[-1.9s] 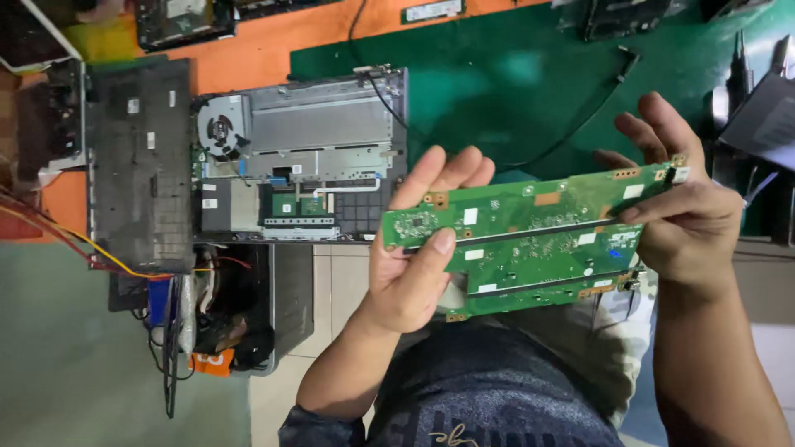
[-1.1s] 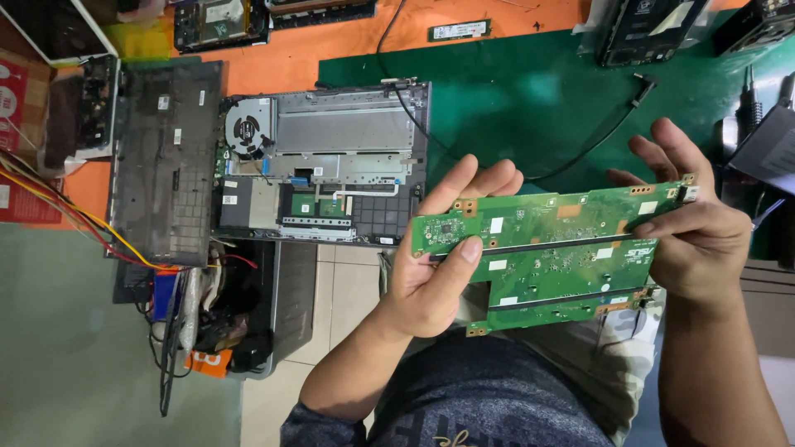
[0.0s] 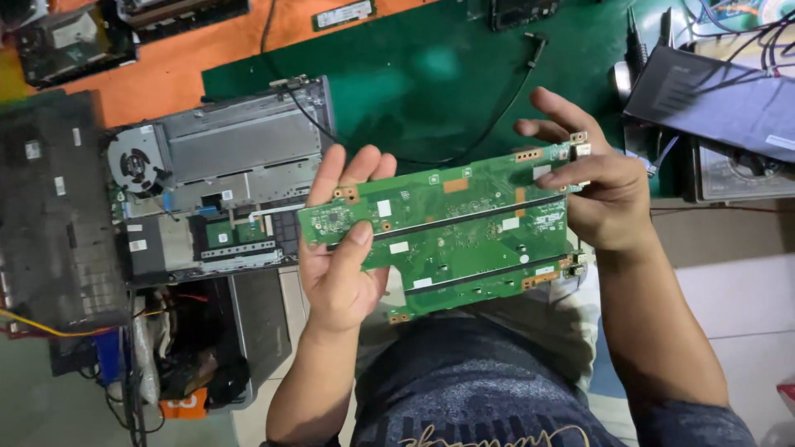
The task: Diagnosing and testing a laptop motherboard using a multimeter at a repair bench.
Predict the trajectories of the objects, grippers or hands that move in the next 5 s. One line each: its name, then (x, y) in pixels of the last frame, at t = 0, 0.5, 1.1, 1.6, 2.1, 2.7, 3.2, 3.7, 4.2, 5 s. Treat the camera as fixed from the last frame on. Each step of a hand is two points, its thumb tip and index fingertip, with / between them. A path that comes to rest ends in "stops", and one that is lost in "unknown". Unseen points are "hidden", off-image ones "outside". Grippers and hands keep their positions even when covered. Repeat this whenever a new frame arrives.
green ASUS laptop motherboard: (457, 228) (449, 225) (447, 227) (446, 228) (444, 224) (437, 222) (434, 183) (511, 236) (496, 184) (481, 188)
left hand: (361, 227)/(339, 156) (356, 227)/(323, 157) (352, 229)/(314, 161) (352, 227)/(320, 160) (348, 219)/(317, 155) (341, 212)/(300, 141) (289, 252)/(192, 197) (371, 279)/(383, 182) (434, 208)/(429, 169) (414, 215)/(424, 173)
right hand: (542, 188)/(547, 188) (538, 184)/(540, 184) (535, 198)/(577, 104) (530, 199)/(572, 106) (529, 204)/(573, 108) (560, 213)/(559, 141) (598, 211)/(569, 162) (623, 138)/(598, 123) (590, 184)/(566, 172) (556, 195)/(550, 184)

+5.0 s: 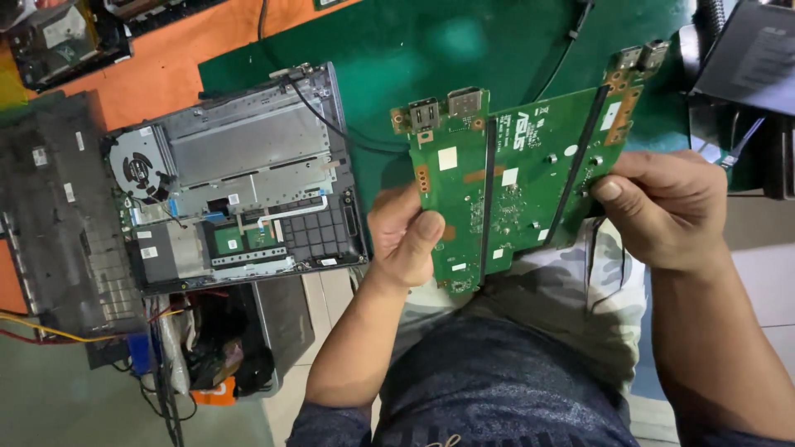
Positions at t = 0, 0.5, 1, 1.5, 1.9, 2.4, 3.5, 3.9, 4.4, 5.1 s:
green ASUS laptop motherboard: (512, 180) (507, 178) (500, 165) (499, 165) (498, 165) (497, 163) (497, 160) (498, 159) (511, 152) (523, 212)
left hand: (434, 216)/(445, 166) (424, 211)/(449, 160) (416, 193)/(427, 139) (418, 194)/(432, 141) (418, 192)/(429, 132) (416, 185)/(412, 135) (411, 175)/(405, 132) (418, 181)/(411, 131) (444, 168)/(451, 130) (445, 227)/(444, 88)
right hand: (602, 185)/(593, 171) (599, 181)/(593, 166) (608, 176)/(588, 157) (604, 174)/(589, 150) (601, 172)/(587, 150) (601, 170)/(587, 153) (610, 166)/(589, 161) (607, 170)/(585, 158) (609, 172)/(596, 144) (590, 146)/(571, 107)

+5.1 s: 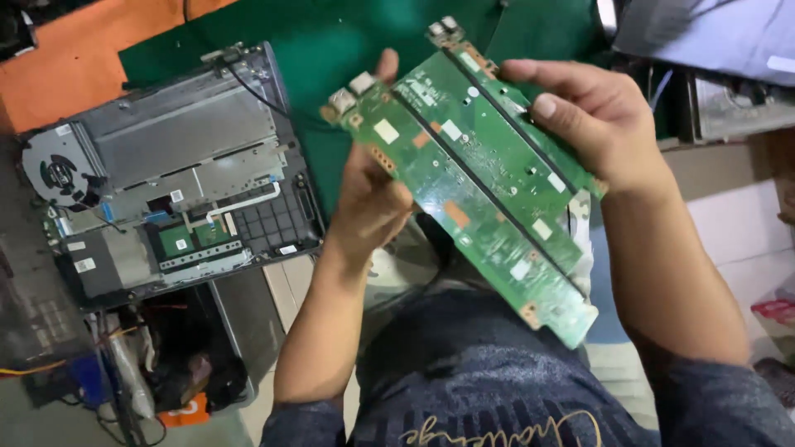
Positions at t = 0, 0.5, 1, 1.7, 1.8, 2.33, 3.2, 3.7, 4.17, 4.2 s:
green ASUS laptop motherboard: (478, 174) (514, 200) (522, 199) (523, 200) (524, 201) (522, 202) (474, 215) (370, 266) stops
black power cable with angled plug: (304, 118) (304, 118) (304, 118) (304, 118) (304, 118) (304, 118) (304, 118) (304, 118) (446, 95) (463, 81)
left hand: (403, 188)/(389, 56) (467, 273)/(442, 126) (451, 246)/(432, 162) (468, 270)/(437, 131) (465, 270)/(435, 134) (465, 272)/(432, 133) (407, 278)/(414, 198) (359, 306)/(332, 254) (362, 304)/(351, 300) (363, 305)/(350, 307)
right hand: (534, 104)/(513, 69) (559, 115)/(544, 96) (568, 118)/(545, 96) (566, 122)/(553, 98) (568, 122)/(554, 100) (567, 124)/(547, 104) (542, 149)/(524, 122) (525, 78)/(473, 36) (543, 49)/(546, 39) (547, 48)/(554, 39)

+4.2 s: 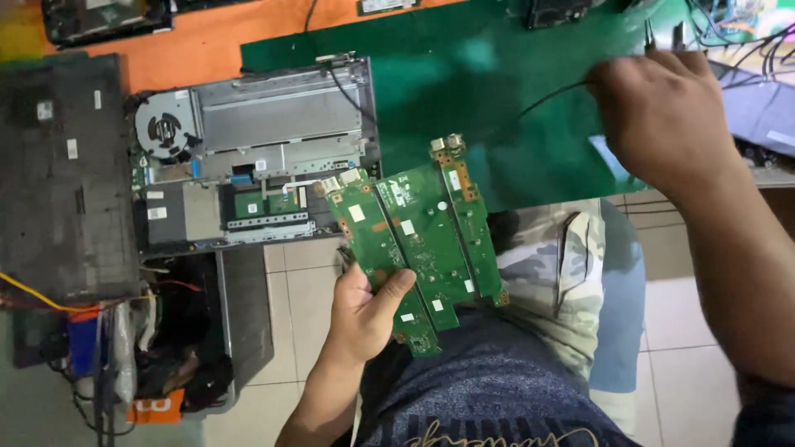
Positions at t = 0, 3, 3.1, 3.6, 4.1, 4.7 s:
green ASUS laptop motherboard: (425, 242) (414, 226) (419, 223) (480, 226) stops
black power cable with angled plug: (497, 127) (521, 52) (520, 54) (488, 60) (489, 5) (473, 20)
left hand: (411, 276)/(399, 277) (412, 268)/(388, 227) (423, 266)/(392, 234) (476, 266)/(444, 291) (469, 270)/(472, 248) (462, 277)/(459, 285)
right hand: (596, 91)/(602, 85) (609, 124)/(587, 115) (608, 125)/(591, 115) (612, 125)/(601, 115) (591, 122)/(580, 107) (569, 126)/(571, 89)

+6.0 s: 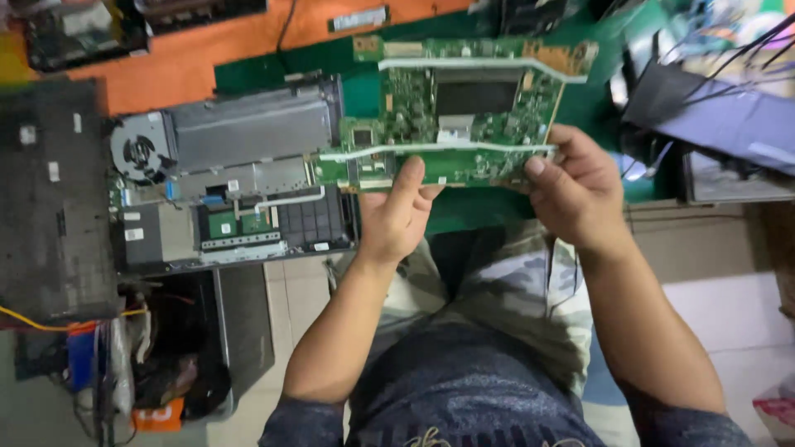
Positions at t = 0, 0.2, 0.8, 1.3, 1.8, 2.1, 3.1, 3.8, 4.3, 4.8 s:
green ASUS laptop motherboard: (462, 122) (460, 127) (467, 128) (460, 132) (446, 131) (444, 137) (436, 135) (442, 138) (449, 134) (449, 133)
left hand: (414, 190)/(404, 163) (420, 190)/(409, 164) (430, 185)/(431, 191) (423, 196)/(420, 197) (408, 204)/(397, 177) (402, 206)/(391, 178) (407, 212)/(393, 183) (422, 210)/(415, 179) (432, 201)/(428, 173) (427, 198)/(421, 167)
right hand: (528, 161)/(534, 132) (531, 163)/(534, 135) (544, 166)/(543, 141) (538, 164)/(540, 136) (532, 161)/(533, 128) (536, 166)/(532, 133) (534, 164)/(525, 131) (537, 170)/(527, 138) (539, 167)/(533, 138) (538, 163)/(530, 136)

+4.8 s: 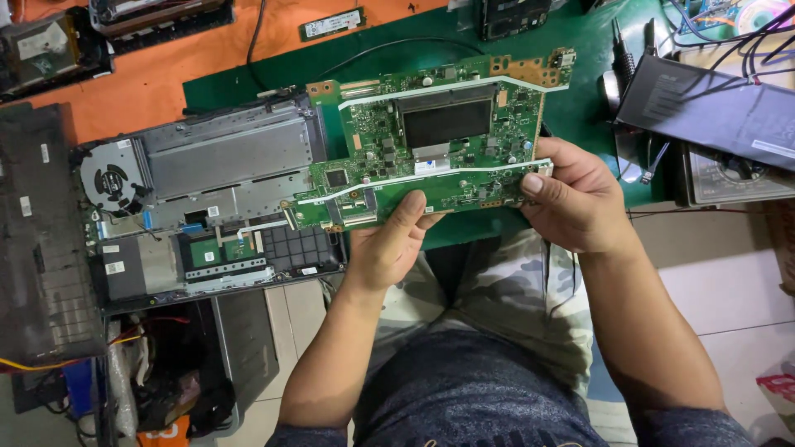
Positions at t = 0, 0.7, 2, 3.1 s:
green ASUS laptop motherboard: (429, 147) (439, 152) (457, 166) (432, 209)
left hand: (413, 211)/(403, 180) (425, 218)/(420, 192) (437, 224)/(443, 211) (379, 290)/(299, 199)
right hand: (522, 178)/(513, 150) (546, 168)/(566, 101) (572, 151)/(611, 89) (493, 178)/(491, 140)

